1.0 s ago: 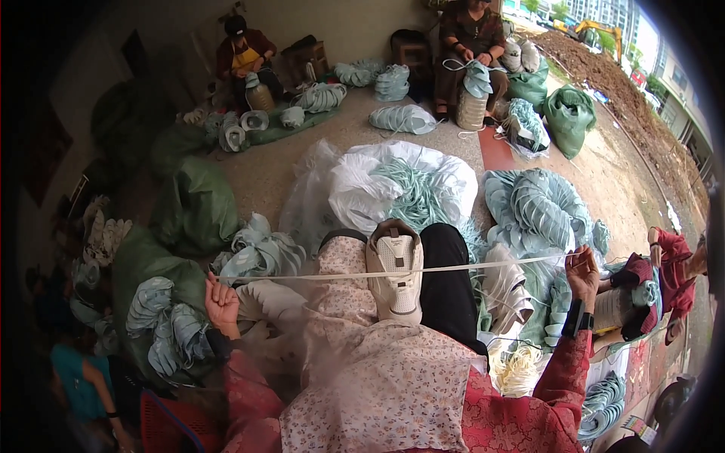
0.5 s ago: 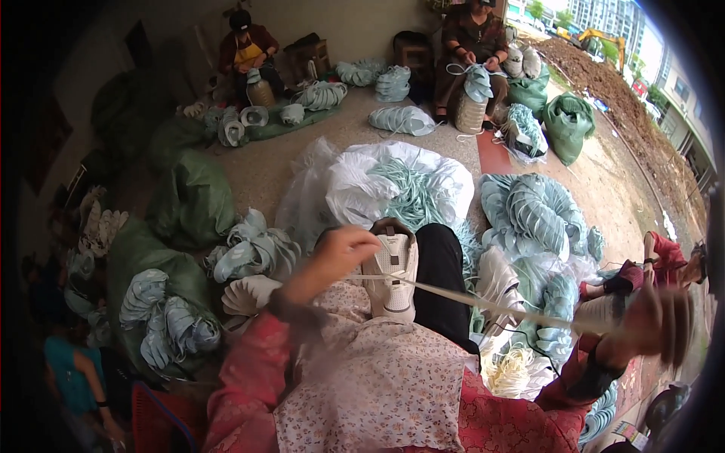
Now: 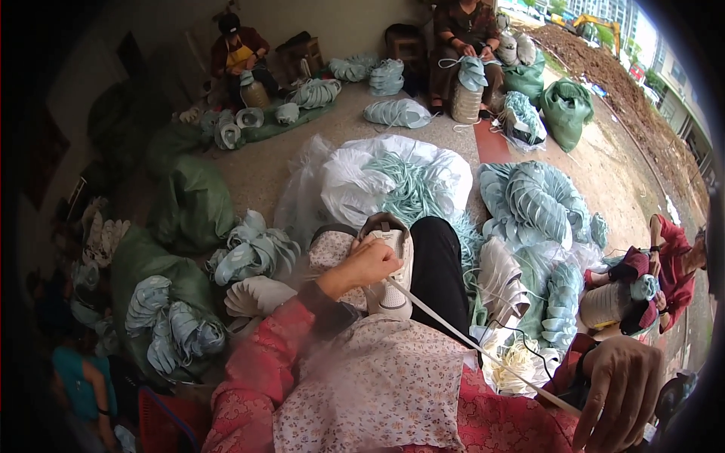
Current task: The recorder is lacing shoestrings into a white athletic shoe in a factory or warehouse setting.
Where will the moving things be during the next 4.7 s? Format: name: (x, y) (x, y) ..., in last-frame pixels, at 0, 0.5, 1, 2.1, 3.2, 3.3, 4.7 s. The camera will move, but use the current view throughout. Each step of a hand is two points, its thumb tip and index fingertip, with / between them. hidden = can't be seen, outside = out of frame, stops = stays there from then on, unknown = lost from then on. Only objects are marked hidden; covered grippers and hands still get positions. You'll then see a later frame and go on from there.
white shoelace: (399, 287) (389, 267) (400, 270) (409, 273) (405, 271) (401, 270) (380, 261)
left hand: (398, 268)/(384, 267) (204, 234)/(210, 254) (369, 256)/(369, 248) (403, 262)/(404, 257) (384, 245)/(381, 244) (376, 238)/(373, 237) (372, 246)/(352, 250)
right hand: (690, 334)/(677, 355) (602, 240)/(601, 226) (466, 238)/(463, 237) (423, 266)/(420, 264) (412, 258)/(412, 245) (413, 258)/(412, 245) (411, 262)/(411, 261)

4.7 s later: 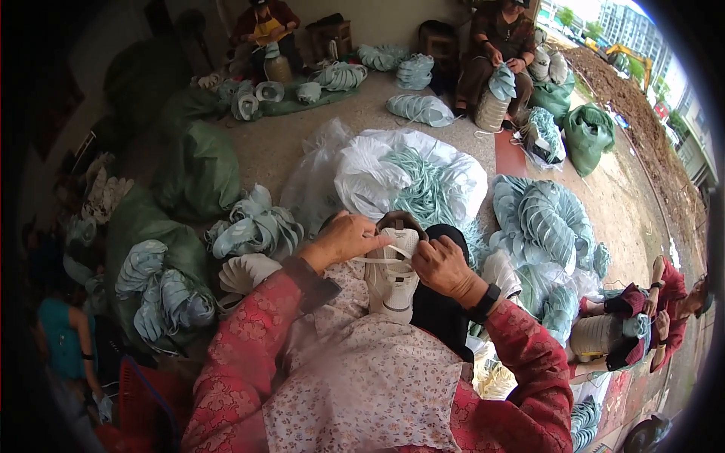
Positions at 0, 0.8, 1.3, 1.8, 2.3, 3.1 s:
left hand: (385, 242)/(363, 243) (385, 206)/(387, 221) (401, 211)/(414, 220) (401, 211)/(414, 219) (400, 203)/(412, 212) (337, 247)/(362, 254)
right hand: (422, 265)/(422, 265) (419, 265)/(417, 259) (430, 268)/(424, 261) (423, 265)/(430, 261) (426, 256)/(420, 246) (560, 272)/(549, 299)

